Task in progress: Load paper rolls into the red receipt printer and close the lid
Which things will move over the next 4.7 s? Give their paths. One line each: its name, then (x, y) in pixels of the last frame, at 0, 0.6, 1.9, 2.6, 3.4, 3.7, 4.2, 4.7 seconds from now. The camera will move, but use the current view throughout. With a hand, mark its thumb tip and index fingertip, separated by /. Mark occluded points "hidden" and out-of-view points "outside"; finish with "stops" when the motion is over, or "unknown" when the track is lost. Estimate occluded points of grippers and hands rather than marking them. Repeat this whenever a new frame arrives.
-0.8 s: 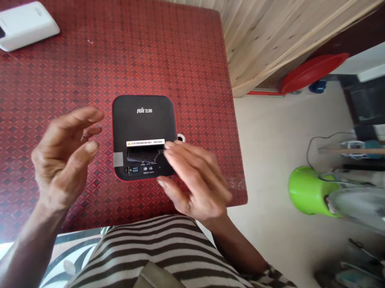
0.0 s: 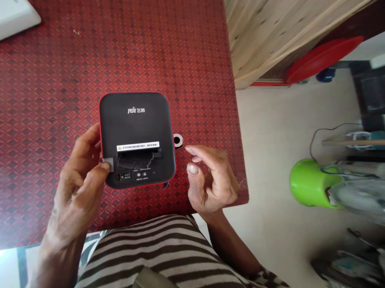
red and black receipt printer with hinged lid: (137, 140) (136, 137) (131, 137) (134, 138) (135, 138) (135, 138) (126, 130) (126, 130)
black paper roll with white end: hidden (137, 133) (126, 130) (174, 111) (173, 114) stops
black paper roll with white end: (177, 142) (177, 142) (177, 142) (177, 142) (192, 140) (217, 164) (154, 180) (139, 154)
left hand: (116, 161)/(109, 123) (99, 143)/(94, 114) (107, 132)/(110, 111) (106, 131)/(110, 113) (108, 132)/(113, 116) (107, 130)/(108, 109) unknown
right hand: (192, 164)/(188, 150) (162, 145)/(150, 139) (129, 129)/(128, 128) (167, 114)/(174, 108) (180, 148)/(182, 141) (201, 188)/(195, 160) (147, 233)/(159, 171) (151, 165)/(139, 147)

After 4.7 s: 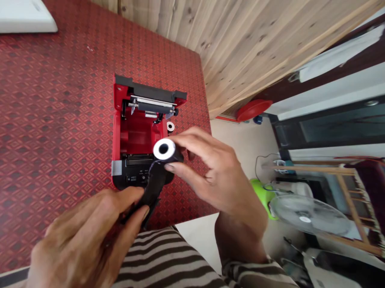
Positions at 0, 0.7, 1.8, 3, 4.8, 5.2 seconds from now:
red and black receipt printer with hinged lid: (142, 136) (142, 136) hidden (147, 145) (143, 140) (141, 143)
black paper roll with white end: (167, 151) (135, 137) (146, 139) hidden (135, 137) (212, 147)
left hand: (137, 212)/(145, 184) (138, 164)/(136, 171) unknown
right hand: (166, 164)/(159, 148) (140, 136)/(136, 137) (152, 166)/(147, 162) (157, 175)/(156, 168) (138, 129)/(133, 129) (197, 158)/(205, 143)

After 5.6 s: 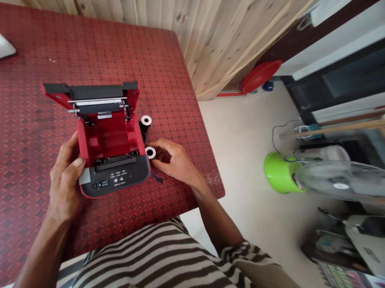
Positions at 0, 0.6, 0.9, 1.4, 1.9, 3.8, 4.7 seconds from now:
red and black receipt printer with hinged lid: (111, 148) (112, 147) (112, 147) (111, 147) (93, 145) (104, 148) (108, 150)
black paper roll with white end: (145, 124) (145, 123) (161, 114) (142, 145) (100, 159) (110, 162) hidden
left hand: (85, 158)/(82, 128) (84, 158)/(82, 130) (85, 158)/(83, 129) (79, 153)/(81, 129) (59, 178)/(77, 143) (61, 144)/(76, 129) (68, 174)/(59, 146)
right hand: (152, 159)/(145, 150) (143, 130)/(142, 119) (153, 126)/(155, 118) (137, 177)/(143, 144) (120, 166)/(103, 157) (120, 169)/(115, 168) (124, 182)/(119, 171)

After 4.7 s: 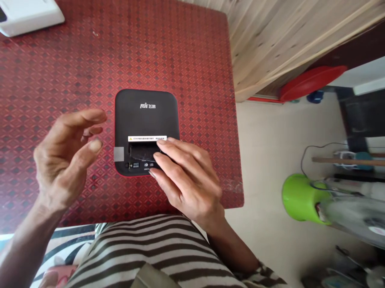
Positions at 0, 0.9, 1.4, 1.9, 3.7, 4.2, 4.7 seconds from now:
red and black receipt printer with hinged lid: (147, 132) (148, 133) (144, 125) stops
black paper roll with white end: hidden (145, 144) (139, 129) (139, 128) (181, 115) stops
black paper roll with white end: (181, 146) (181, 146) hidden hidden (202, 141) (167, 123) (157, 129)
left hand: (106, 148)/(102, 119) (125, 151)/(122, 119) (110, 134)/(113, 115) (113, 138)/(118, 117) unknown
right hand: (157, 169)/(155, 156) (187, 155)/(183, 148) (145, 125)/(139, 125) (142, 121)/(139, 123) (190, 151)/(191, 137) (157, 155)/(166, 125) (159, 140)/(155, 128)

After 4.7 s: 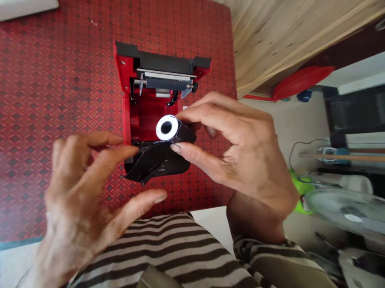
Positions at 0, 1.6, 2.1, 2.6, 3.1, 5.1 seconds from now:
red and black receipt printer with hinged lid: (155, 120) (155, 120) (162, 129) (157, 131) (165, 130) hidden
black paper roll with white end: (173, 130) (158, 125) (158, 145) hidden hidden (149, 126)
right hand: (175, 141)/(172, 128) (173, 156)/(161, 155) (173, 164)/(166, 163) (173, 157)/(168, 161) (183, 162)/(189, 152) (148, 127)/(149, 124)

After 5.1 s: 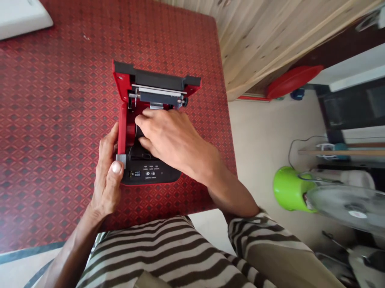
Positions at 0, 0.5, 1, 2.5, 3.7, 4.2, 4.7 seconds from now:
black paper roll with white end: (181, 122) (181, 122) (181, 122) (277, 126) (142, 135) (150, 132) (151, 151)
black paper roll with white end: (141, 132) (219, 135) (206, 129) (199, 140) stops
right hand: (139, 133)/(140, 131) (207, 144)/(214, 128) (200, 138)/(203, 128) (239, 148)/(234, 120) (144, 151)/(144, 148) (153, 159)/(150, 161) (167, 174)/(156, 176)

